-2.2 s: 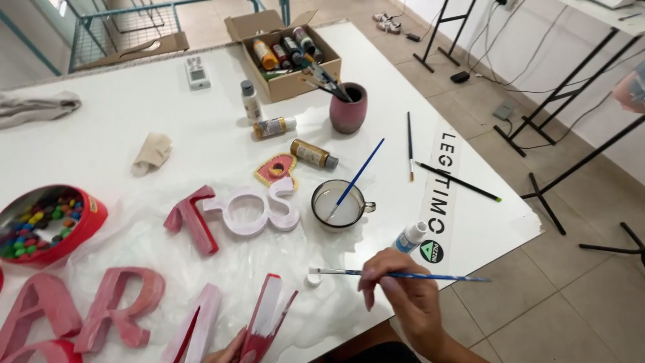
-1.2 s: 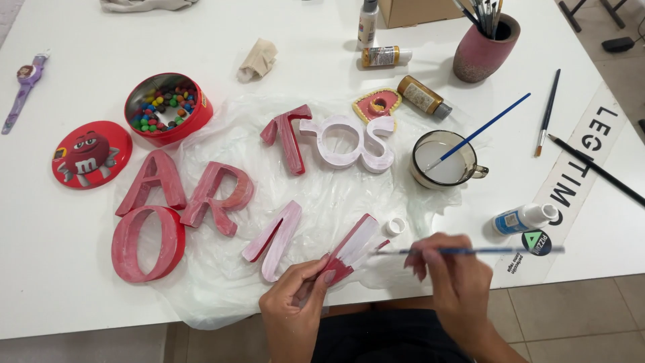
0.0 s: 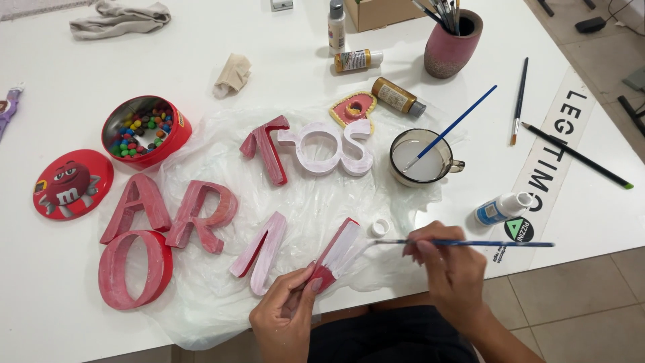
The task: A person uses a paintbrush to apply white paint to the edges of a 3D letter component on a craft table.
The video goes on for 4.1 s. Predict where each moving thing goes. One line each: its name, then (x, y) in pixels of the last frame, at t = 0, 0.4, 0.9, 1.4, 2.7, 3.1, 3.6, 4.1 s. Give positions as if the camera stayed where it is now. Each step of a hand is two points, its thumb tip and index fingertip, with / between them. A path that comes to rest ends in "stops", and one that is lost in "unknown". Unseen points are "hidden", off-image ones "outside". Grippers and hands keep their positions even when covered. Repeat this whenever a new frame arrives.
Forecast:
blue paintbrush with white paint smears: (460, 242) (419, 304) (434, 305) (443, 280) (426, 327) (465, 300) (415, 327) (450, 297)
left hand: (318, 281)/(313, 267) (316, 281)/(312, 267) (316, 281)/(312, 267) (319, 280)/(314, 267) (303, 280)/(306, 267) (304, 280)/(307, 267) (315, 284)/(309, 269) (319, 286)/(309, 270)
right hand: (423, 241)/(414, 240) (407, 290)/(398, 284) (418, 295)/(407, 283) (404, 269)/(398, 262) (399, 318)/(392, 310) (420, 274)/(416, 268) (373, 309)/(366, 302) (409, 276)/(404, 271)

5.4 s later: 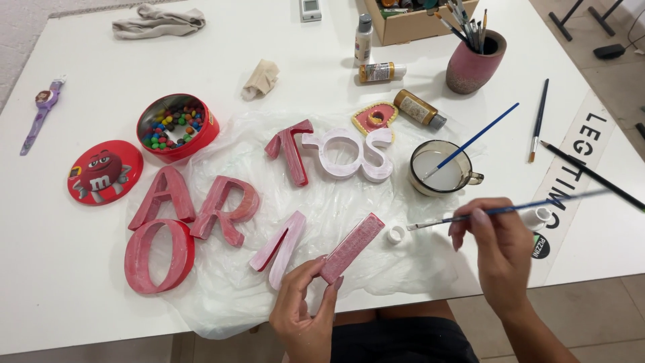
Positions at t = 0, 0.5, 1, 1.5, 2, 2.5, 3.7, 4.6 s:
blue paintbrush with white paint smears: (506, 210) (461, 291) (490, 262) (443, 220) (461, 222) (470, 251) (465, 236) (489, 231)
left hand: (338, 276)/(323, 263) (335, 277)/(330, 269) stops
right hand: (477, 211)/(461, 215) (431, 260)/(420, 261) (445, 248)/(431, 245) (417, 225)/(413, 228) (434, 224)/(421, 228) (432, 245)/(417, 240) (429, 236)/(413, 238) (449, 222)/(435, 226)

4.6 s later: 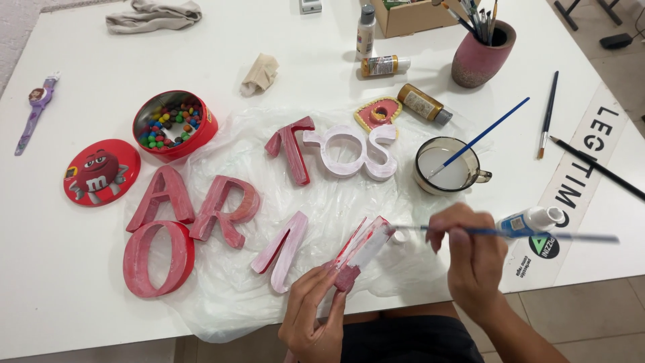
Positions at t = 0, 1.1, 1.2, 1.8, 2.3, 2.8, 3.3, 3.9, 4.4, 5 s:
blue paintbrush with white paint smears: (499, 233) (440, 297) (448, 287) (458, 306) (451, 321) (458, 308) (472, 263) (491, 275) (495, 209) (521, 214)
red 3D letter partly painted white: (361, 252) (361, 249) (361, 249) (362, 249) (362, 250) (361, 250) (360, 248) (360, 248) (354, 255) (327, 261)
left hand: (338, 280)/(335, 274) (347, 279)/(337, 272) (346, 278)/(337, 272) (344, 277)/(338, 271) (348, 278)/(339, 272) (342, 280)/(337, 274) (341, 279)/(338, 274) (341, 278)/(336, 271) (333, 287)/(318, 265) (302, 297)/(301, 275)
right hand: (457, 224)/(441, 228) (389, 288)/(387, 284) (400, 270)/(400, 263) (401, 287)/(399, 292) (397, 303)/(395, 297) (417, 275)/(421, 262) (422, 243)/(421, 234) (440, 252)/(440, 237) (477, 214)/(462, 210) (497, 215)/(491, 211)

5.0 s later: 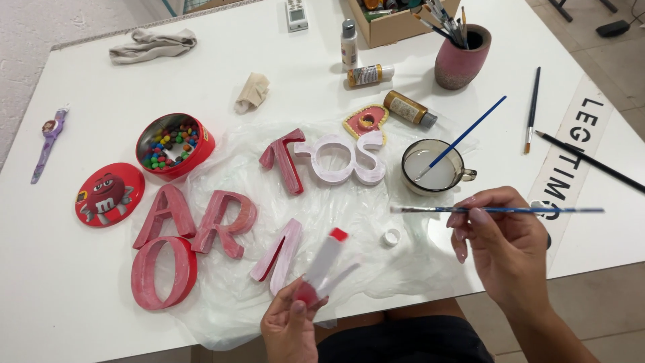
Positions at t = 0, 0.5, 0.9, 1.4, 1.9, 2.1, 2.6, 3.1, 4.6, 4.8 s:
blue paintbrush with white paint smears: (496, 210) (466, 222) (442, 220) (498, 222) (434, 202) (441, 197) (431, 220) (435, 221) (406, 204) (419, 202)
red 3D letter partly painted white: (324, 267) (322, 266) (339, 263) (338, 268) (341, 268) stops
left hand: (301, 303)/(300, 281) (312, 297)/(289, 277) (328, 292)/(308, 278) (322, 291)/(311, 281) (326, 290)/(316, 281) stops
right hand: (474, 212)/(468, 209) (435, 228)/(429, 227) (417, 229)/(412, 229) (464, 224)/(448, 224) (422, 206)/(407, 216) (426, 204)/(412, 212) (409, 230)/(396, 235) (409, 230)/(396, 233) (391, 213)/(380, 225) (402, 212)/(391, 218)

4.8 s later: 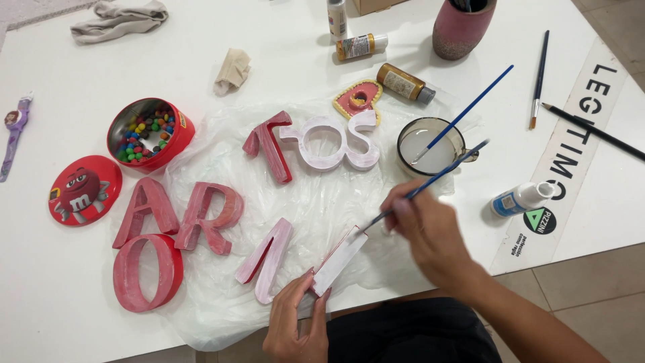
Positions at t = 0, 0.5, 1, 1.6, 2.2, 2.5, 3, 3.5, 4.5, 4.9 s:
blue paintbrush with white paint smears: (417, 190) (432, 197) (411, 222) (440, 188) (449, 216) (450, 218) (501, 215) (473, 255) (473, 255) (443, 277)
red 3D letter partly painted white: (338, 261) (338, 259) (339, 260) (339, 259) (338, 259) (339, 259) (336, 261) (338, 277) stops
left hand: (320, 284)/(312, 277) (323, 283)/(312, 277) (323, 283)/(313, 276) (324, 285)/(313, 273) (324, 285)/(315, 272) (324, 285)/(315, 271) (320, 287)/(311, 273) (320, 300)/(309, 279) stops
right hand: (399, 201)/(388, 208) (411, 205)/(397, 212) (388, 231)/(378, 237) (417, 194)/(410, 200) (422, 215)/(408, 227) (425, 216)/(412, 226) (468, 210)/(452, 211) (470, 252)/(437, 260) (470, 253)/(452, 253) (437, 279)/(426, 274)

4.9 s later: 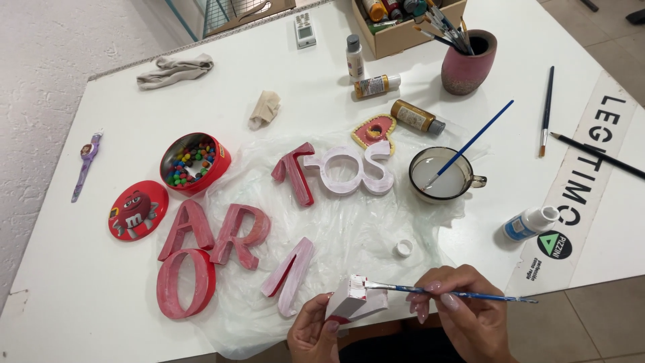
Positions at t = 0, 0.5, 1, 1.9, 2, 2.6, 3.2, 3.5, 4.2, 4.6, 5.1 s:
blue paintbrush with white paint smears: (447, 292) (460, 296) (448, 319) (458, 332) (460, 333) (473, 321) (492, 322) (495, 322) (480, 340) (454, 330) (476, 328)
right hand: (442, 294)/(432, 289) (460, 301)/(451, 295) (443, 316)/(432, 308) (444, 326)/(427, 322) (457, 324)/(439, 320) (462, 317)/(441, 303) (466, 308)/(445, 301) (461, 306)/(440, 302) (468, 339)/(447, 333) (453, 321)/(428, 321) (466, 318)/(441, 309)

